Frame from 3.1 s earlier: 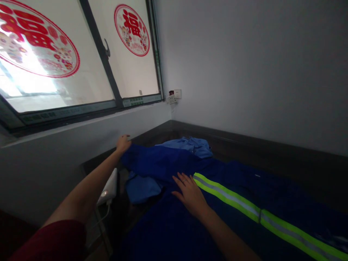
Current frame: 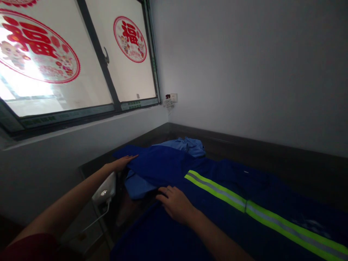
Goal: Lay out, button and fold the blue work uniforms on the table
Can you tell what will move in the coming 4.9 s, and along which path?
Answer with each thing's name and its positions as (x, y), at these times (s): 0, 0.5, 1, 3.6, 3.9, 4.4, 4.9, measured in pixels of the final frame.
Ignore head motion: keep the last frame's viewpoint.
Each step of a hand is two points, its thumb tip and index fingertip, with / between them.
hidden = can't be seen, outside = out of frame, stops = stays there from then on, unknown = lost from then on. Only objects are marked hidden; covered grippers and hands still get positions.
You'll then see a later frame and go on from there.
dark blue work jacket with reflective stripe: (228, 225) (226, 254) (244, 259) outside outside (248, 246) (246, 246)
left hand: (126, 164)/(136, 156) (196, 161)/(208, 160) outside outside outside (248, 179)/(255, 186) (249, 192)/(243, 183)
right hand: (164, 203)/(157, 199) (209, 214)/(203, 213) outside unknown

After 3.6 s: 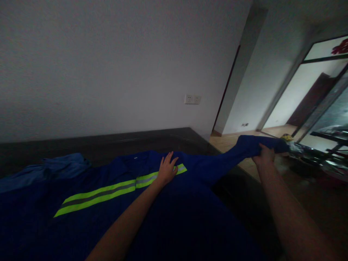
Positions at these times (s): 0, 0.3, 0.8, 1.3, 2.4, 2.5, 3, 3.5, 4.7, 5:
dark blue work jacket with reflective stripe: (155, 214) (151, 216) (133, 221) (132, 223) (139, 229) (137, 225) (139, 227) (135, 224) (137, 228) (135, 225)
left hand: (177, 167)/(179, 159) (170, 153)/(173, 151) (127, 168)/(136, 169) (128, 179)/(128, 173) unknown
right hand: (258, 144)/(263, 138) (211, 130)/(210, 124) (140, 205)/(134, 180) (137, 191)/(127, 183) (205, 179)/(201, 171) (205, 181)/(200, 173) (196, 158)/(194, 157) (177, 166)/(179, 158) (175, 168)/(174, 159) (154, 184)/(150, 171)

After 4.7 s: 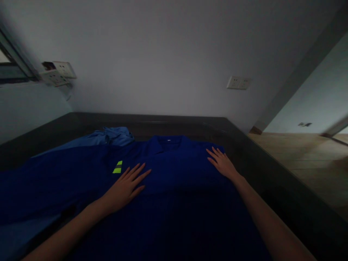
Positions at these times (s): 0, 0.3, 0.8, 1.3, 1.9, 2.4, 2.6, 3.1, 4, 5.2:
dark blue work jacket with reflective stripe: (169, 203) (169, 201) (161, 202) (158, 204) (161, 203) (152, 200) (147, 197) (147, 191) (158, 190) (169, 199)
left hand: (144, 188)/(151, 172) (147, 198)/(154, 176) (147, 198)/(157, 180) (141, 198)/(139, 195) (141, 201)/(149, 174) (139, 198)/(145, 171) (101, 164)/(109, 159) outside outside (143, 150)/(148, 146)
right hand: (208, 159)/(208, 150) (188, 170)/(184, 157) (174, 194)/(167, 174) (176, 185)/(169, 180) (173, 191)/(166, 174) (162, 186)/(155, 172) (163, 187)/(157, 173) (141, 186)/(136, 173) (110, 185)/(117, 169) (181, 161)/(180, 156)

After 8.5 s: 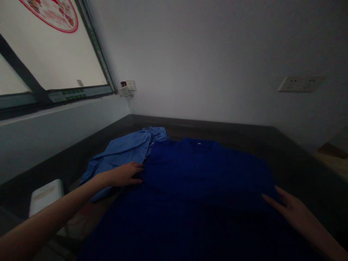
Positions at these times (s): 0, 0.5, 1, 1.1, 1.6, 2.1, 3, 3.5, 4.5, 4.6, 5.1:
dark blue work jacket with reflective stripe: (193, 199) (194, 201) (194, 199) (194, 199) (194, 195) (194, 197) (193, 190) (193, 188) (190, 195) (188, 198) (190, 204)
light blue work garment: (122, 152) (122, 152) (122, 152) (122, 152) (122, 152) (122, 152) (111, 150) stops
left hand: (141, 179)/(146, 169) (167, 160)/(167, 151) (164, 159)/(167, 152) (168, 160)/(172, 154) (173, 160)/(175, 153) (168, 155)/(169, 147) (146, 139)/(147, 134) (161, 143)/(155, 146) (137, 170)/(143, 167) (137, 171)/(143, 168) (149, 159)/(154, 157)
right hand: (262, 192)/(258, 188) (263, 187)/(261, 181) (273, 195)/(278, 178) (269, 189)/(269, 173) (229, 194)/(224, 177) (235, 189)/(234, 175) unknown

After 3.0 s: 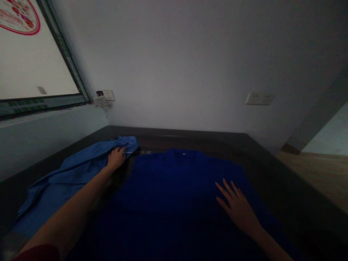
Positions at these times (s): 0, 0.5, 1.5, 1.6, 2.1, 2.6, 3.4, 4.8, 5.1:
dark blue work jacket with reflective stripe: (179, 207) (179, 205) (176, 214) (174, 218) (176, 226) (180, 225) (183, 204) (167, 229) (175, 210)
left hand: (125, 154)/(126, 148) (143, 158)/(136, 162) (112, 196)/(120, 191) (111, 198)/(119, 192) (127, 181)/(133, 176) (140, 177)/(140, 167) (150, 159)/(148, 152) outside/(67, 260) outside

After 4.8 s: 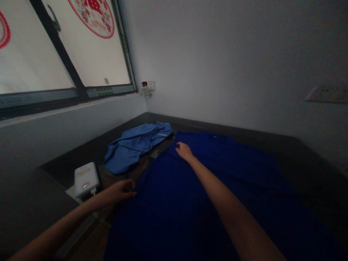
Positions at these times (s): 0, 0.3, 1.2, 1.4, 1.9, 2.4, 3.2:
dark blue work jacket with reflective stripe: (196, 199) (205, 187) (228, 201) (232, 191) (268, 210) (266, 221) (296, 249)
left hand: (137, 194)/(134, 192) (143, 203)/(139, 205) (196, 221)/(195, 209) outside outside outside outside
right hand: (177, 148)/(176, 144) (166, 143)/(174, 137) (200, 139)/(196, 133) (217, 139)/(212, 132) (270, 154)/(260, 143) (274, 172)/(267, 164) outside/(332, 258)

